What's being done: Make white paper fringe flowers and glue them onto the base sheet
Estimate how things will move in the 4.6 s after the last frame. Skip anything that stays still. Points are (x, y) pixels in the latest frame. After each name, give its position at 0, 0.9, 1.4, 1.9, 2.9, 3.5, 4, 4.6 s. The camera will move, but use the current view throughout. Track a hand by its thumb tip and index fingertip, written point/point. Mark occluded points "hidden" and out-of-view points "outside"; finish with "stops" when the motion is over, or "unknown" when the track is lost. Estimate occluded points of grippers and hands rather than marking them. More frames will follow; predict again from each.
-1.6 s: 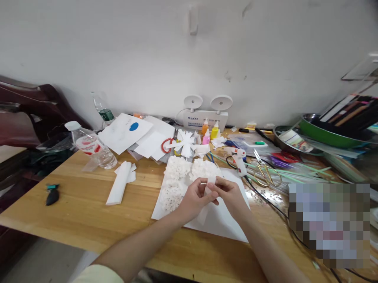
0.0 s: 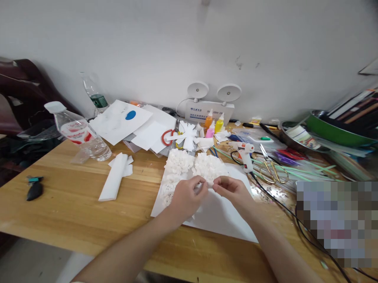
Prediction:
left hand: (205, 184)/(207, 189) (205, 187)/(212, 189) (209, 187)/(215, 190) (212, 187)/(213, 187) (204, 182)/(205, 186) (206, 183)/(209, 185) (205, 184)/(212, 184) (208, 186)/(212, 186)
right hand: (213, 185)/(214, 188) (212, 185)/(212, 189) (214, 185)/(210, 183) (213, 183)/(213, 184) (213, 184)/(213, 185) (211, 185)/(210, 187) (212, 185)/(211, 182) (212, 184)/(211, 180)

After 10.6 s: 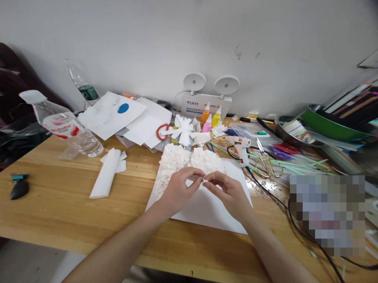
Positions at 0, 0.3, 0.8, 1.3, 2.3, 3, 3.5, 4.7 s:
right hand: (207, 183)/(204, 182) (208, 181)/(207, 179) (208, 181)/(206, 179) (207, 182)/(206, 182) (209, 180)/(207, 175) (208, 182)/(207, 183) stops

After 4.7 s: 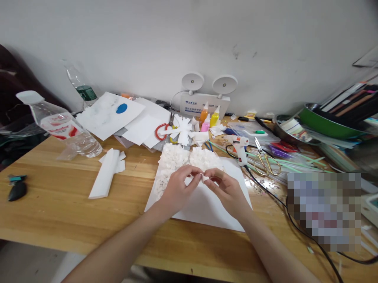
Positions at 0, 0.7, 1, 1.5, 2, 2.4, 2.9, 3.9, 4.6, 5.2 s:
small white paper fringe strip: (204, 178) (205, 179) (205, 179) (209, 176) (208, 176) (211, 176) (209, 180) (213, 194) (203, 173) (198, 170)
white hot glue gun: (239, 142) (239, 142) (239, 142) (239, 142) (239, 142) (239, 142) (239, 142) (239, 142) (286, 152) (246, 174)
left hand: (201, 175)/(204, 176) (202, 176)/(207, 176) (203, 176)/(203, 177) (207, 181)/(209, 177) (207, 180)/(207, 176) (209, 181)/(211, 176) (206, 182)/(209, 180) (211, 195)/(212, 198) (202, 176)/(201, 177) (197, 170)/(197, 172)
right hand: (207, 179)/(205, 179) (207, 181)/(209, 178) (207, 181)/(209, 178) (210, 178)/(214, 174) (210, 179)/(210, 177) (212, 179)/(212, 179) (211, 182)/(212, 179) (234, 152)/(240, 151) (263, 157)/(262, 158) (234, 181)/(235, 192)

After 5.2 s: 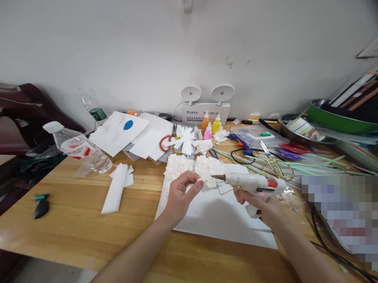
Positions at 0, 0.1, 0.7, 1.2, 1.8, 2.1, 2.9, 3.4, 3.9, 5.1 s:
small white paper fringe strip: (203, 181) (203, 181) (202, 181) (203, 182) (204, 182) (204, 183) (203, 183) (202, 182) (200, 180) (177, 187)
white hot glue gun: (251, 183) (249, 184) (247, 187) (247, 187) (247, 186) (247, 185) (247, 188) (248, 187) (252, 167) (244, 149)
left hand: (201, 182)/(201, 183) (201, 181)/(201, 184) (200, 181)/(200, 184) (201, 182)/(201, 185) (203, 184)/(203, 187) (202, 185)/(203, 187) (201, 183)/(202, 186) (201, 182)/(202, 185) (199, 183)/(200, 185) (175, 188)/(174, 191)
right hand: (240, 191)/(244, 203) (237, 192)/(241, 202) (235, 195)/(241, 197) (236, 194)/(238, 197) (236, 193)/(234, 193) (236, 193)/(235, 193) (236, 196)/(235, 194) (237, 194)/(236, 194) (241, 173)/(238, 172) (274, 166)/(278, 158)

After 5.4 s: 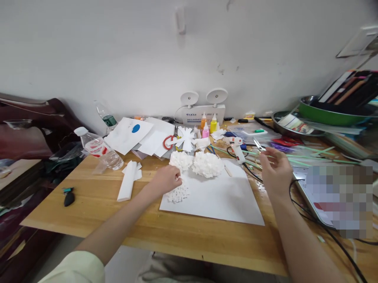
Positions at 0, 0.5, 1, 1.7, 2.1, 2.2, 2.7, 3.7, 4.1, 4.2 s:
left hand: (178, 179)/(177, 181) (177, 178)/(177, 180) (181, 177)/(180, 179) (181, 176)/(182, 177) (182, 178)/(183, 179) (184, 179)/(184, 181) (183, 177)/(185, 177) (182, 180)/(186, 181) (179, 177)/(185, 175) (175, 171)/(181, 169)

